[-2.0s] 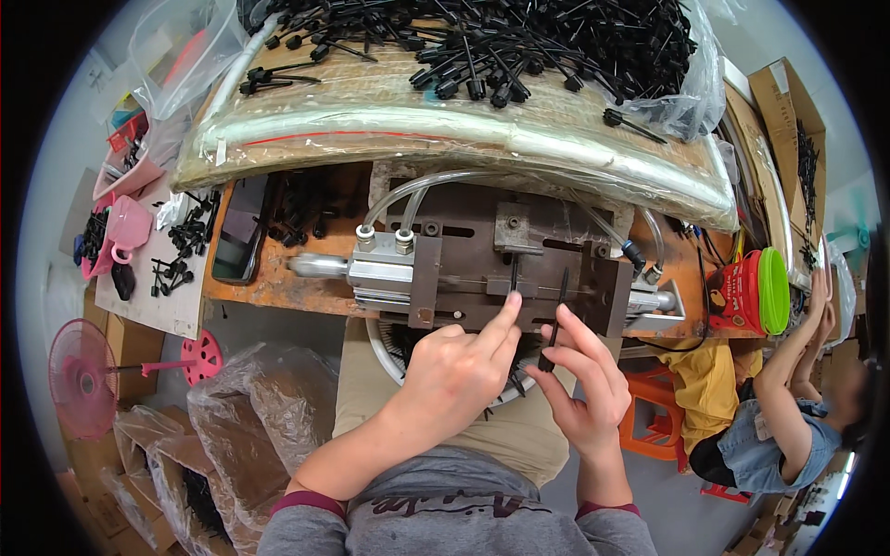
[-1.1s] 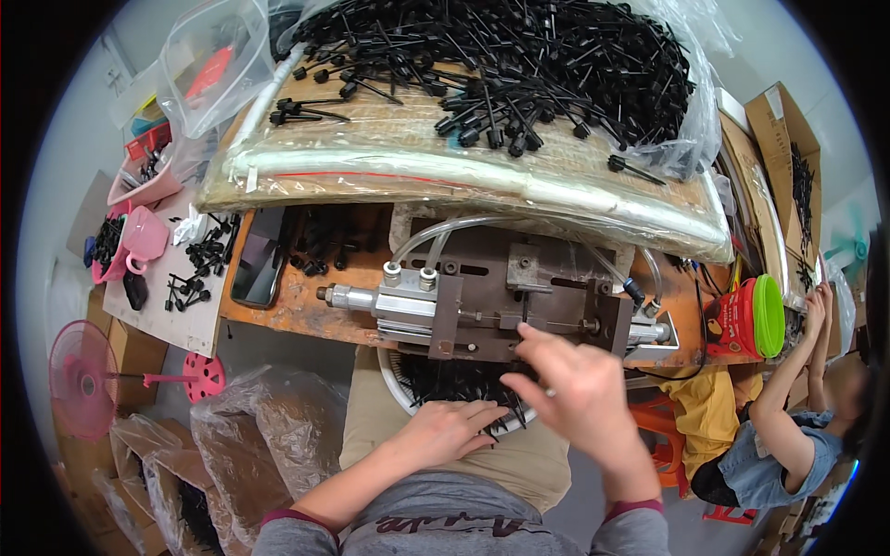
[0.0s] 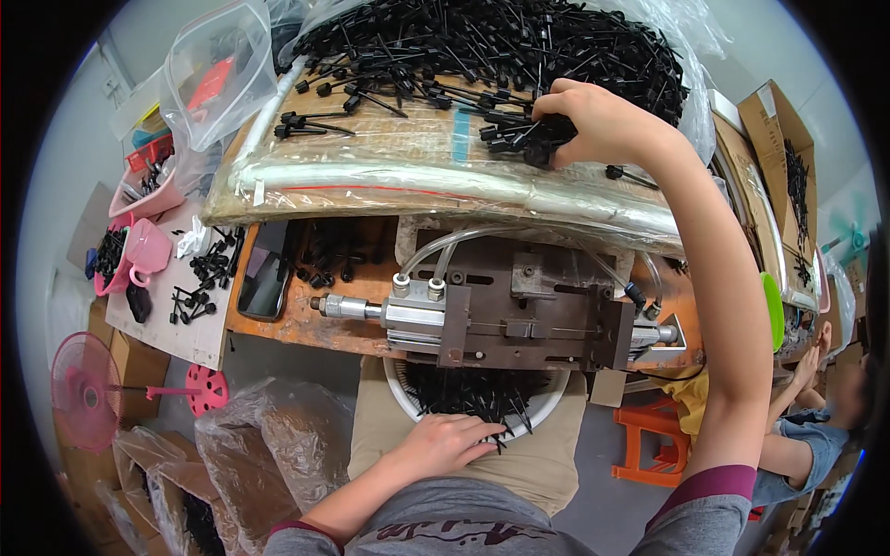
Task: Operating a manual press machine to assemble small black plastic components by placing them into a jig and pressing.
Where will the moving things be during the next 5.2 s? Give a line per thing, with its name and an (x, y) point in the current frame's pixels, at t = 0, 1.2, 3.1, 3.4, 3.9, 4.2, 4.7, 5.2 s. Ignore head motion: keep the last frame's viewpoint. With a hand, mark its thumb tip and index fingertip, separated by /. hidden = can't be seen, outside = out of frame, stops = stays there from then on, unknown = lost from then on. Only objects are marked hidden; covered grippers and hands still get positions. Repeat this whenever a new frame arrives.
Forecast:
bunch of black plastic pins: (535, 136) (517, 102) (675, 366) (650, 404) (614, 420) (608, 419) (593, 427) (587, 433)
black plastic pin: hidden hidden (533, 363) (525, 318) (526, 319) (527, 323) (522, 416) (526, 420)
right hand: (564, 163)/(537, 117) (528, 124)/(519, 102) (657, 356)/(658, 346) (617, 377)/(636, 371) (592, 398)/(612, 381) (589, 398)/(604, 383) (572, 410)/(585, 398) (567, 414)/(579, 402)

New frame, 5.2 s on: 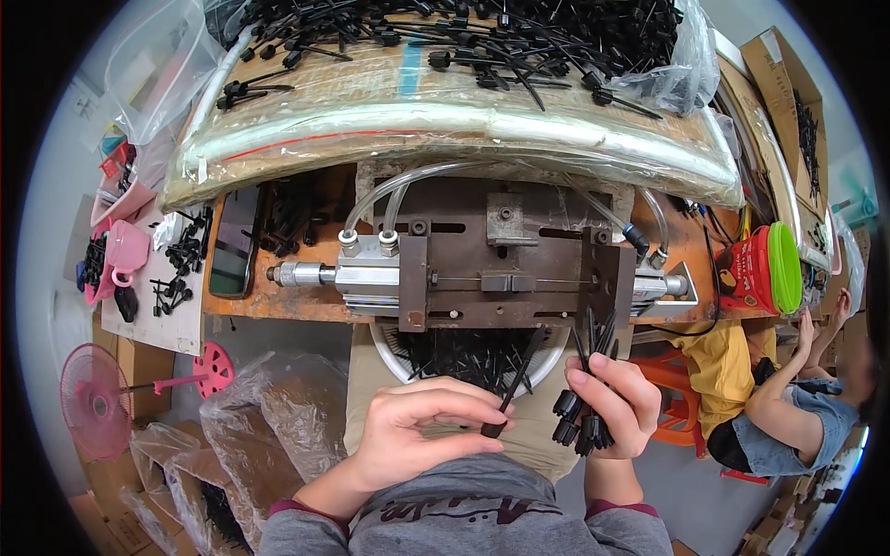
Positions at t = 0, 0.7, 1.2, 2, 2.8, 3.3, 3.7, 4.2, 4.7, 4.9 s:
bunch of black plastic pins: (584, 403) (603, 405) (583, 406) (634, 363) (664, 396) (622, 414) (581, 406) (620, 396) (612, 410) (595, 405)
black plastic pin: (510, 391) (167, 101) hidden hidden hidden hidden hidden hidden hidden hidden
black plastic pin: hidden hidden hidden (546, 366) (510, 268) (511, 267) (509, 292) hidden hidden hidden
left hand: (493, 443)/(501, 415) (210, 145)/(166, 116) (515, 401)/(527, 340) (524, 425)/(534, 393) (508, 347)/(507, 328) (510, 349)/(508, 330) (533, 400)/(528, 367) (509, 366)/(513, 338) (509, 353)/(509, 329) (513, 361)/(514, 334)
right hand: (560, 382)/(571, 370) (581, 372)/(598, 375) (561, 383)/(576, 370) (606, 353)/(610, 334) (637, 367)/(654, 355) (581, 373)/(608, 371) (570, 376)/(577, 358) (583, 365)/(625, 360) (575, 377)/(615, 376) (571, 371)/(598, 364)

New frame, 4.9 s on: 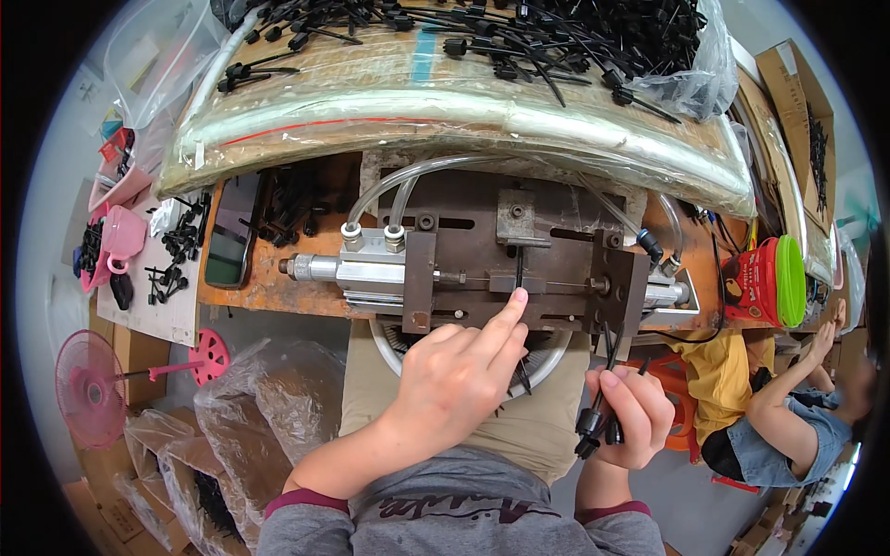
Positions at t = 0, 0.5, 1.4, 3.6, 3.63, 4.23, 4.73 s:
bunch of black plastic pins: (599, 414) (571, 426) (615, 428) hidden hidden hidden hidden
bunch of black plastic pins: hidden hidden hidden (504, 56) (504, 56) (504, 56) (480, 42)
black plastic pin: hidden (549, 371) (518, 274) hidden hidden hidden hidden
left hand: (516, 364)/(519, 338) (526, 411)/(544, 375) (520, 377)/(525, 346) (493, 432)/(476, 421) (493, 433)/(475, 423) (497, 444)/(496, 414) (489, 445)/(499, 408)
right hand: (576, 378)/(605, 373) (561, 382)/(567, 366) (583, 391)/(611, 385) (513, 351)/(519, 335) (513, 352)/(519, 336) (522, 39)/outside (502, 66)/(501, 40)

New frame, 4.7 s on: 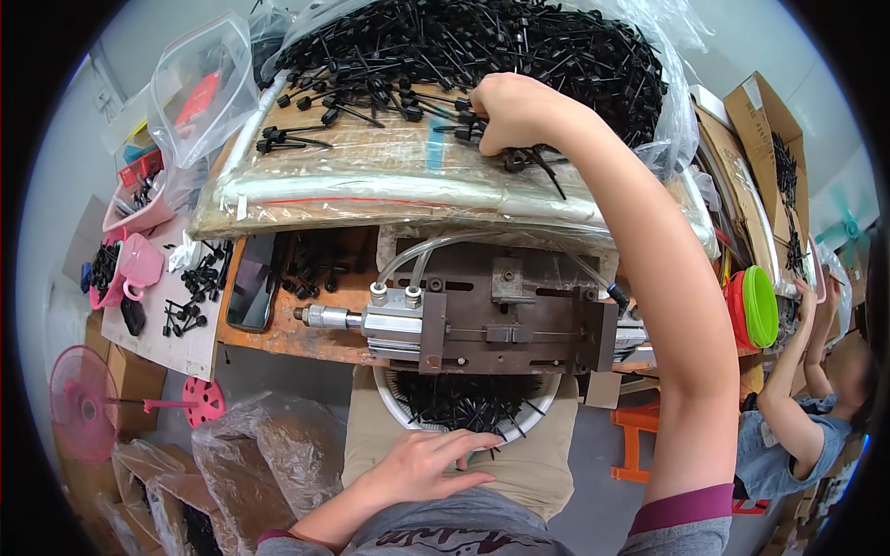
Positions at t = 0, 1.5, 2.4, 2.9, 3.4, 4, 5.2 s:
bunch of black plastic pins: (480, 128) (563, 369) (608, 378) (597, 382) (567, 395) (590, 395) (636, 379)
left hand: (489, 476)/(497, 441) (503, 384)/(523, 346) (501, 397)/(510, 372) (498, 394)/(506, 373) (515, 434)/(539, 416) (499, 411)/(504, 390) (505, 440)/(520, 415)
right hand: (497, 149)/(497, 124) (538, 382)/(549, 354) (615, 383)/(614, 371) (606, 381)/(602, 372) (560, 401)/(550, 392) (599, 389)/(592, 384) (635, 379)/(628, 374)

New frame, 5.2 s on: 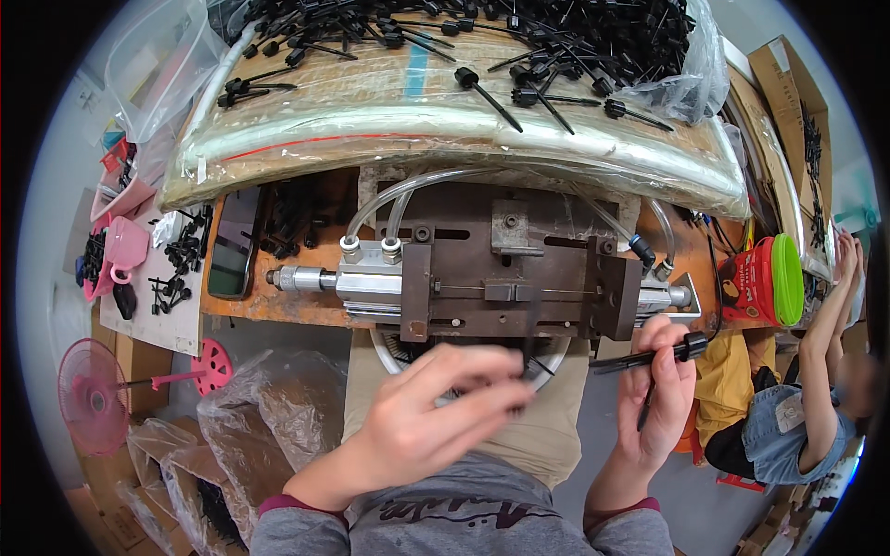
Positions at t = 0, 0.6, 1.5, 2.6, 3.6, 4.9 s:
bunch of black plastic pins: (661, 354) (642, 387) (600, 389) (595, 403) hidden hidden
bunch of black plastic pins: hidden hidden hidden (555, 66) (555, 66) (562, 30)
black plastic pin: (530, 341) (512, 279) hidden hidden hidden hidden
black plastic pin: hidden hidden hidden hidden (506, 314) (516, 273)
left hand: (505, 420)/(522, 392) (501, 356)/(510, 337) (501, 368)/(506, 342) (509, 385)/(516, 355) (518, 386)/(533, 346) (509, 358)/(508, 340)
right hand: (659, 356)/(650, 347) (600, 372)/(632, 364) (563, 374)/(586, 364) (583, 378)/(605, 351) (596, 335)/(606, 235) (540, 50)/(550, 34)

